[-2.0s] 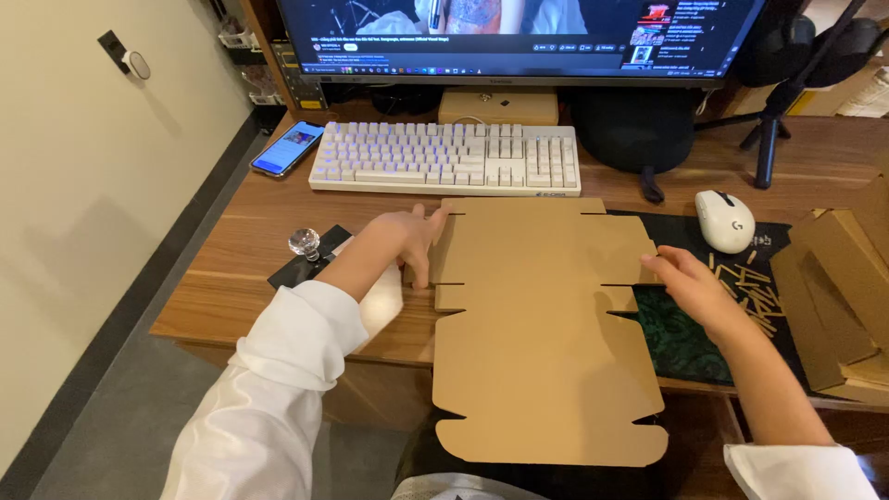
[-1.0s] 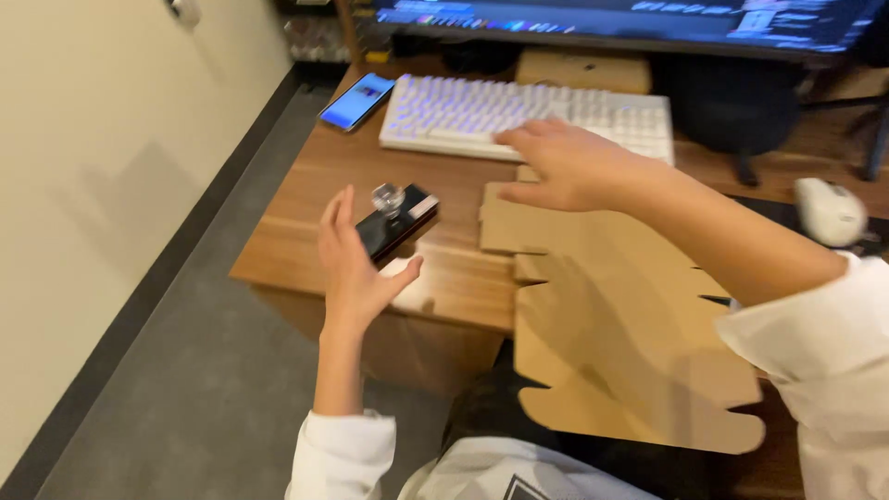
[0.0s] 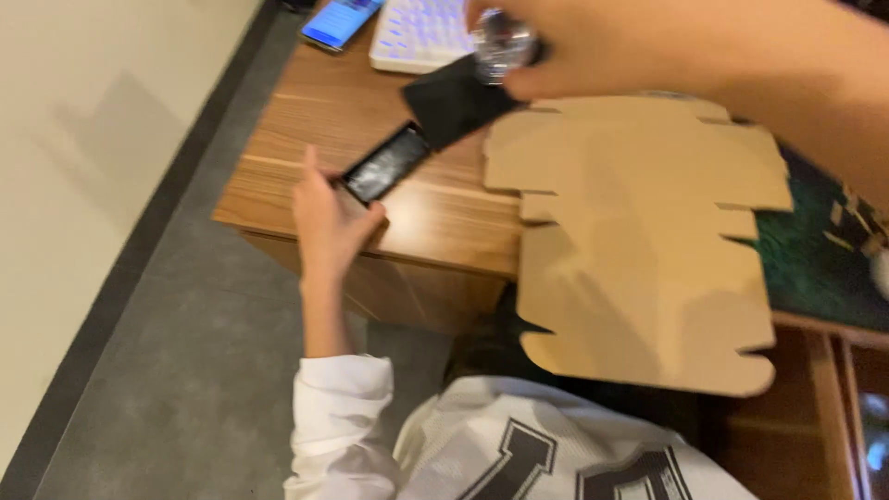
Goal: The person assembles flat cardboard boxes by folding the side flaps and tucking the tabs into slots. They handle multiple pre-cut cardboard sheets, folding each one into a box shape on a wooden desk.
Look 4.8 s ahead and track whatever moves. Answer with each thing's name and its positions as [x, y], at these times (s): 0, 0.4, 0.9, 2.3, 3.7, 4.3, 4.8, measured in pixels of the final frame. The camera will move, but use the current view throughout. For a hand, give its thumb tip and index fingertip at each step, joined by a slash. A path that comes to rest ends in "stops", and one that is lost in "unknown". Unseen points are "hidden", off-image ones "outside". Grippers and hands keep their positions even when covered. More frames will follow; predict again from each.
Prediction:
black stamp with crystal knob: [483, 83] [737, 208] [682, 270] [658, 286] stops
left hand: [379, 208]/[312, 148] [471, 280]/[445, 226] [560, 352]/[520, 248] [567, 375]/[543, 270] [567, 375]/[543, 272] [563, 388]/[543, 268] [559, 386]/[541, 270]
right hand: [521, 79]/[480, 28] [751, 214]/[737, 164] [680, 287]/[681, 242] [661, 306]/[661, 266] [661, 299]/[661, 264] [660, 297]/[656, 263] [659, 314]/[660, 265]

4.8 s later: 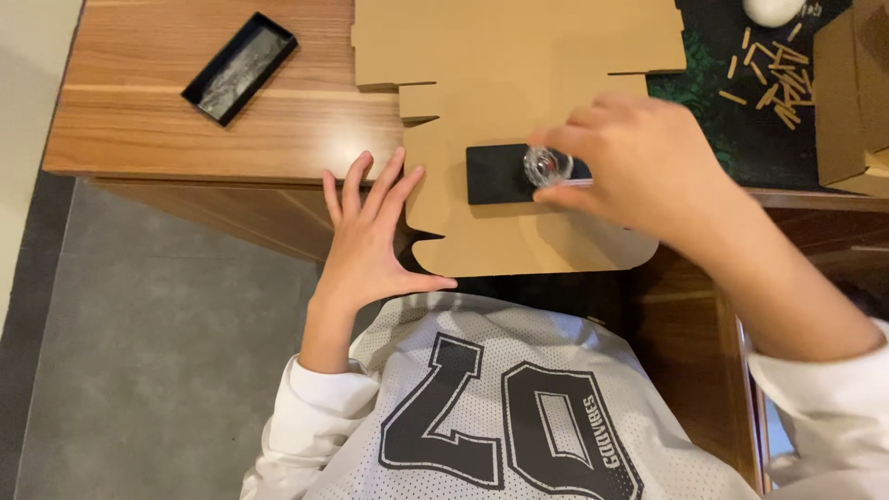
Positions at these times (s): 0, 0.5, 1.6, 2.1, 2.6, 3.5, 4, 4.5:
black stamp with crystal knob: [533, 171] [431, 75] [214, 55] [219, 51] [219, 51] [258, 55] [225, 41] [225, 41]
left hand: [456, 289]/[421, 170] [458, 293]/[419, 176] [448, 285]/[411, 169] [453, 280]/[419, 164] [394, 125]/[351, 45] [282, 80]/[271, 35] [347, 34]/outside [467, 297]/[459, 203]
right hand: [542, 198]/[540, 144] [462, 97]/[448, 37] [234, 42]/[199, 5] [232, 2]/outside [821, 66]/outside [801, 164]/[785, 144] [703, 185]/[717, 145] [569, 293]/[591, 207]

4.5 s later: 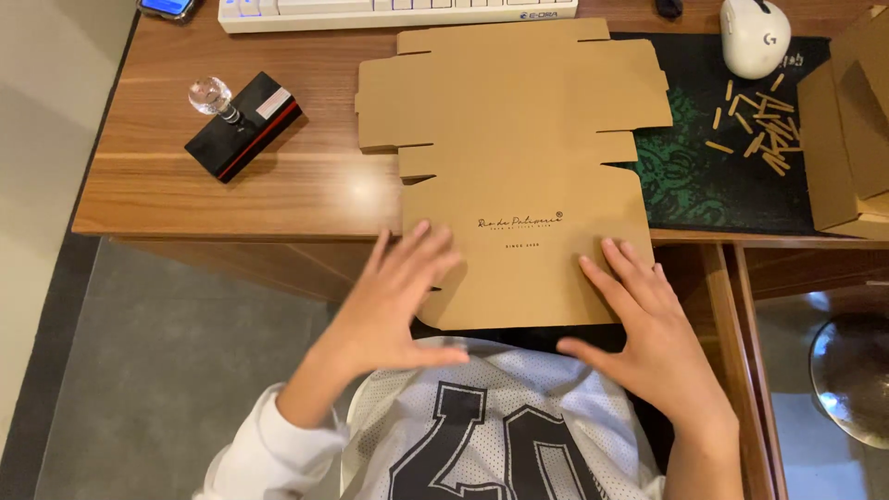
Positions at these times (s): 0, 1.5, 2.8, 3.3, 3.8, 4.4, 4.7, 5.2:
flat die-cut cardboard box sheet: [520, 164] [539, 123] [508, 201] [509, 204] [511, 203] [510, 196] stops
left hand: [464, 350]/[455, 257] outside [412, 85]/[414, 80] [409, 81]/[421, 76] [437, 78]/[429, 59] [424, 84]/[418, 60] [418, 89]/[371, 68] [427, 119]/[405, 99]
right hand: [568, 344]/[585, 259] outside [582, 66]/[580, 42] [581, 64]/[588, 31] [594, 62]/[587, 50] [594, 72]/[598, 59] [601, 61]/[608, 48] [586, 116]/[623, 104]

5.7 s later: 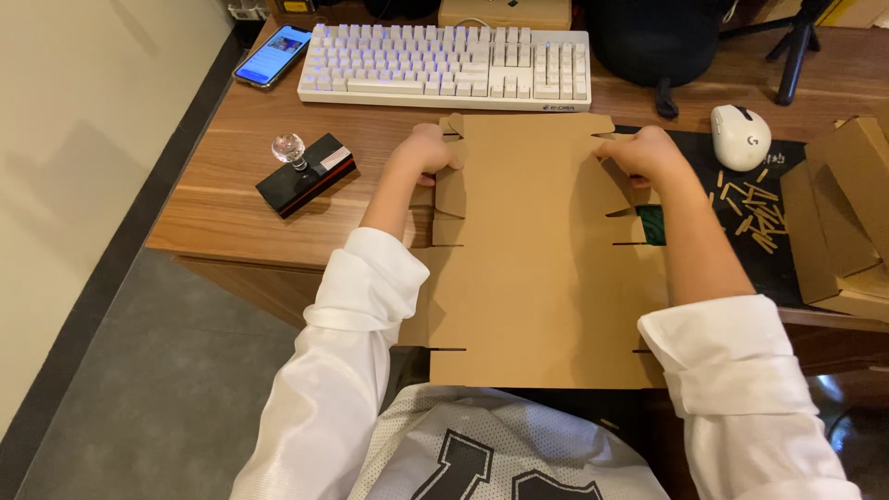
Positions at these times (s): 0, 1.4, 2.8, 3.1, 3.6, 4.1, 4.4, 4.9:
left hand: [465, 167]/[439, 144] [462, 135]/[459, 138] [454, 140]/[445, 155] [468, 153]/[448, 152] [463, 159]/[456, 152] [463, 167]/[458, 162] [458, 150]/[443, 143] [485, 192]/[447, 149]
right hand: [596, 158]/[621, 157] [598, 131]/[600, 140] [592, 146]/[602, 150] [584, 153]/[601, 161] [595, 162]/[605, 156] [588, 164]/[610, 164] [597, 170]/[607, 165] [594, 183]/[616, 186]

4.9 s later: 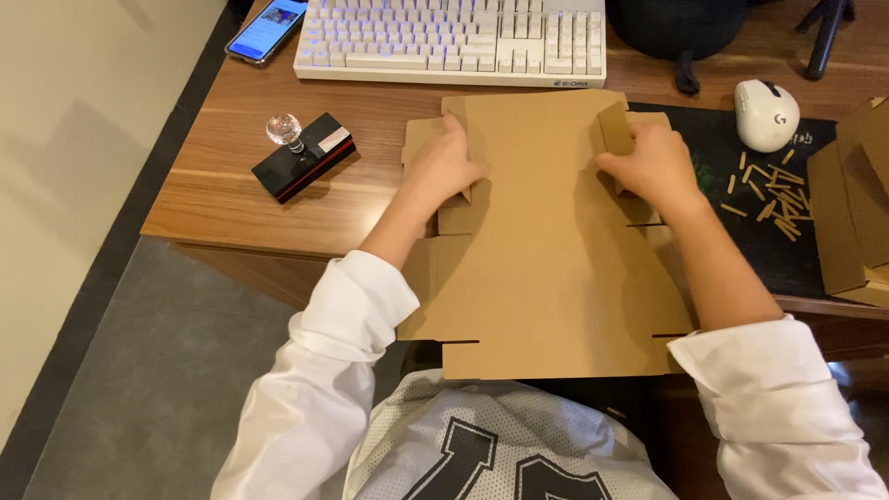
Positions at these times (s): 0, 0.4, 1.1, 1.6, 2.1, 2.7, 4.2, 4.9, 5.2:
flat die-cut cardboard box sheet: [545, 226] [544, 226] [544, 223] [546, 225] [544, 222] [548, 215] [527, 235] stops
left hand: [488, 172]/[448, 126] [479, 172]/[462, 122] [477, 180]/[469, 127] [478, 179]/[470, 124] [487, 181]/[474, 123] [469, 156]/[459, 148] [450, 203]/[420, 223] [605, 146]/[595, 117] [600, 140]/[600, 114]
right hand: [603, 162]/[627, 165] [614, 163]/[625, 162] [613, 180]/[620, 141] [618, 170]/[626, 158] [605, 164]/[613, 129] [616, 151]/[633, 126] [652, 151]/[650, 127] [617, 142]/[619, 117] [623, 141]/[622, 121]

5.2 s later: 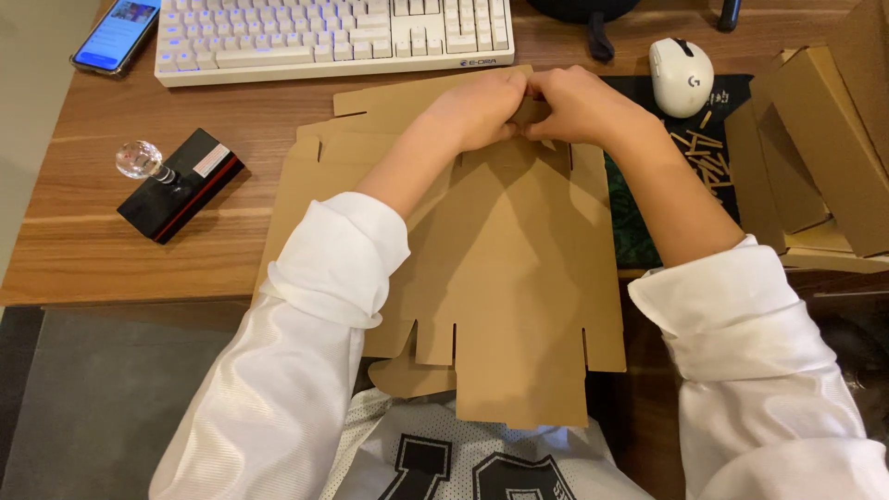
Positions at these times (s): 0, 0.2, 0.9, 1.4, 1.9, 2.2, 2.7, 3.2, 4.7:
flat die-cut cardboard box sheet: [451, 244] [452, 243] [452, 246] [452, 245] [461, 240] [457, 244] [467, 244] [473, 244] [436, 219]
left hand: [515, 130]/[512, 102] [502, 133]/[506, 103] [464, 127]/[487, 118] [494, 180]/[515, 144] [514, 206]/[518, 166] [530, 207]/[522, 167] [529, 206]/[530, 171] [527, 188]/[522, 141] [456, 410]/[486, 333]
right hand: [535, 132]/[532, 109] [542, 132]/[535, 112] [566, 137]/[552, 115] [567, 136]/[551, 110] [567, 116]/[560, 107] [560, 125]/[557, 109] [571, 114]/[567, 102] [603, 112]/[585, 123] [525, 365]/[508, 298]

